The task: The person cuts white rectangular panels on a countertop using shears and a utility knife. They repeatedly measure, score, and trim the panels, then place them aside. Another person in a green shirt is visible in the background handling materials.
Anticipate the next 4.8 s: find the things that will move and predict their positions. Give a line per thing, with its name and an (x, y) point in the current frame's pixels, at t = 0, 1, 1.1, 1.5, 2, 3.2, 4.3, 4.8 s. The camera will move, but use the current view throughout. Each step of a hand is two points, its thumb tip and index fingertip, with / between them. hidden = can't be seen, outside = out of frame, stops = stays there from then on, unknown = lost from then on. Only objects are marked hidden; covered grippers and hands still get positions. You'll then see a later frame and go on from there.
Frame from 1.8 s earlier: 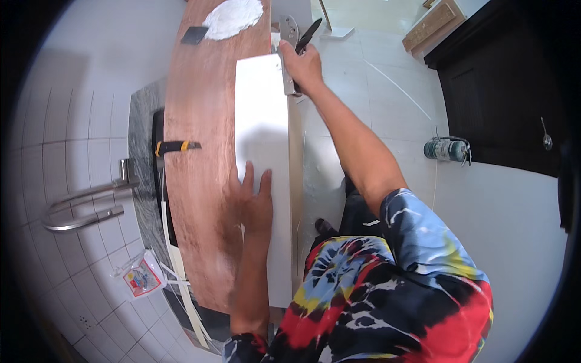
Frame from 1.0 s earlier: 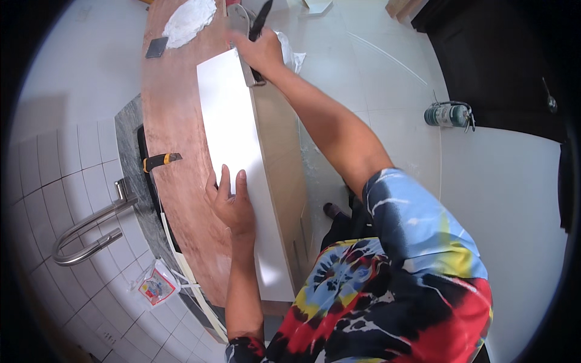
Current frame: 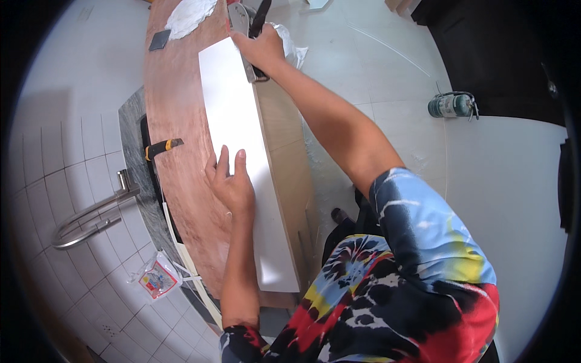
white laminated panel: (243, 159) (244, 170) (243, 174) (242, 177) (235, 203) (227, 214) (223, 213) (219, 220)
metal hand plane: (248, 41) (347, 246) (392, 222) (444, 210) (437, 167) (307, 155) (308, 171) (355, 174)
left hand: (242, 152)/(225, 148) (260, 139)/(212, 127) (266, 149)/(209, 132) (259, 174)/(212, 148) (238, 235)/(223, 186) (279, 177)/(259, 168) (278, 176)/(261, 167) (280, 186)/(259, 175)
right hand: (233, 36)/(254, 34) (340, 260)/(344, 245) (387, 222)/(388, 219) (443, 201)/(447, 201) (432, 163)/(438, 159) (296, 156)/(309, 144) (299, 180)/(308, 155) (348, 177)/(355, 156)

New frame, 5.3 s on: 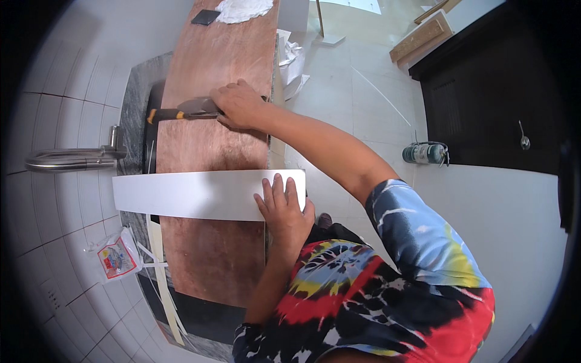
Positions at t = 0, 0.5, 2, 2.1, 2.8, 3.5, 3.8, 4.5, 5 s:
white laminated panel: (207, 195) (208, 195) (427, 39) (425, 35) (410, 35) (422, 29) stops
white panel with plywood back: (318, 18) (318, 18) (318, 18) (318, 18) (318, 18) (318, 18) (318, 18) (351, 31) (393, 82)
left hand: (306, 201)/(289, 180) (255, 195)/(252, 189) (375, 61)/(367, 63) (366, 61)/(357, 61) (365, 62)/(361, 70) (377, 31)/(370, 39) (409, 52)/(406, 63) (402, 64)/(401, 73) (390, 97)/(382, 92)
right hand: (219, 118)/(221, 101) (284, 192)/(283, 188) (466, 68)/(465, 71) (459, 58)/(458, 61) (420, 35)/(423, 38) (398, 13)/(398, 12) outside (355, 7)/(353, 11) (418, 17)/(416, 20)

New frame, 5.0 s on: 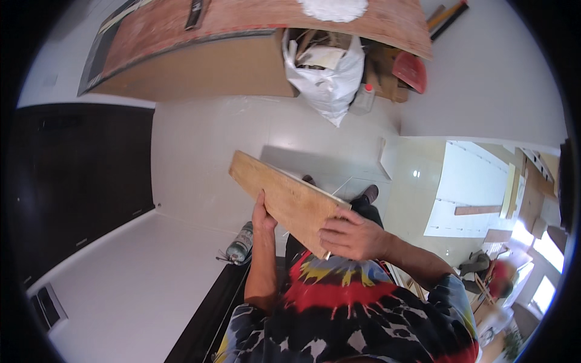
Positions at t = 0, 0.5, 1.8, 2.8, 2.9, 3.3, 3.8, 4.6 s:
metal hand plane: (195, 11) (195, 11) (195, 11) outside stops
white panel with plywood back: (286, 201) (232, 150) (138, 81) (168, 36) (173, 32) (178, 31) (179, 24) (188, 19)
yellow and black utility knife: hidden outside outside outside outside outside outside (255, 5)
left hand: (261, 189)/(273, 184) (218, 158)/(217, 149) (128, 89)/(127, 83) (159, 40)/(158, 40) (164, 36)/(163, 36) (172, 51)/(171, 59) (197, 16)/(200, 2) (245, 2)/outside
right hand: (339, 247)/(329, 239) (335, 137)/(330, 135) (229, 20)/(241, 18) outside outside outside outside (251, 15)/(259, 14)

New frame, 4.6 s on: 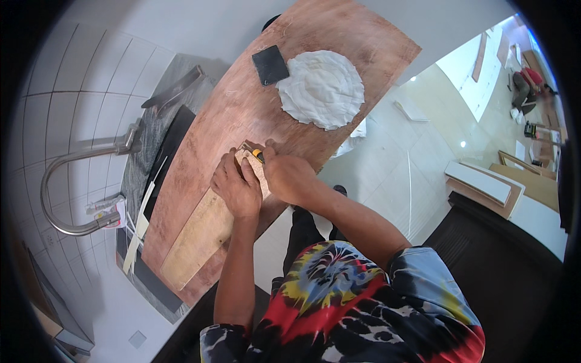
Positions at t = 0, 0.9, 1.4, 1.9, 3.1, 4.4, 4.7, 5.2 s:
yellow and black utility knife: (260, 156) (280, 174) (302, 187) (262, 155) (296, 171) (281, 172) (300, 193) (262, 150)
right hand: (271, 168)/(273, 158) (292, 186)/(292, 175) (304, 200)/(310, 192) (269, 164)/(274, 157) (296, 185)/(305, 180) (293, 186)/(292, 174) (311, 207)/(313, 198) (272, 163)/(275, 156)

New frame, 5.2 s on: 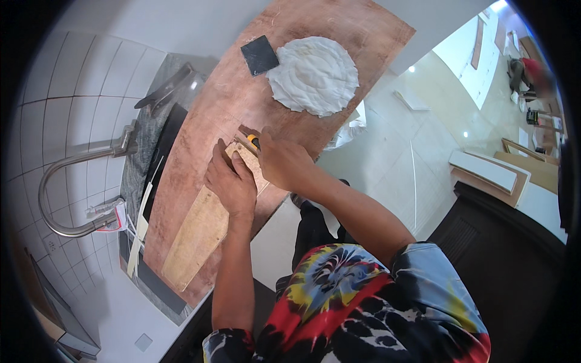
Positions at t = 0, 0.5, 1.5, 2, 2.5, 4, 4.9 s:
white panel with plywood back: (211, 214) (208, 215) (211, 214) (208, 213) (211, 214) (205, 222) (204, 236)
yellow and black utility knife: (255, 142) (251, 144) (265, 141) (251, 144) (251, 143) (343, 141) (279, 184)
left hand: (236, 154)/(219, 143) (237, 153)/(218, 141) (236, 154)/(216, 142) (235, 155)/(216, 141) (233, 155)/(214, 143) (268, 183)/(233, 143) (236, 214)/(239, 196)
right hand: (267, 156)/(269, 148) (262, 156)/(263, 147) (272, 154)/(278, 146) (264, 155)/(262, 142) (264, 156)/(264, 149) (329, 155)/(338, 152) (273, 208)/(280, 197)

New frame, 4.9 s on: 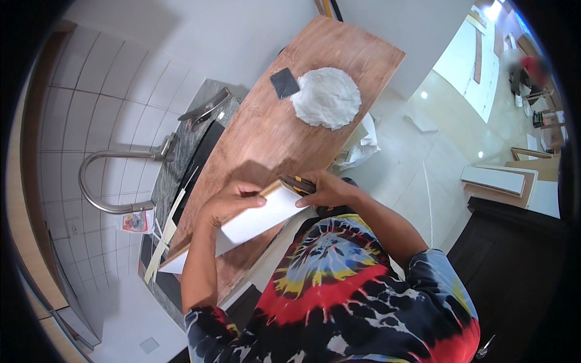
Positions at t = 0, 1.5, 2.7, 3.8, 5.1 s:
white panel with plywood back: (234, 227) (251, 236) stops
yellow and black utility knife: (301, 185) (339, 236) (340, 241) (338, 243) (339, 246)
left hand: (265, 207)/(267, 197) (295, 194)/(286, 194) (302, 195)/(293, 193) (299, 197)/(289, 200) (300, 197)/(289, 201)
right hand: (296, 204)/(302, 197) (332, 222)/(331, 226) (336, 250)/(346, 246) (337, 251)/(345, 250) (341, 258)/(345, 252)

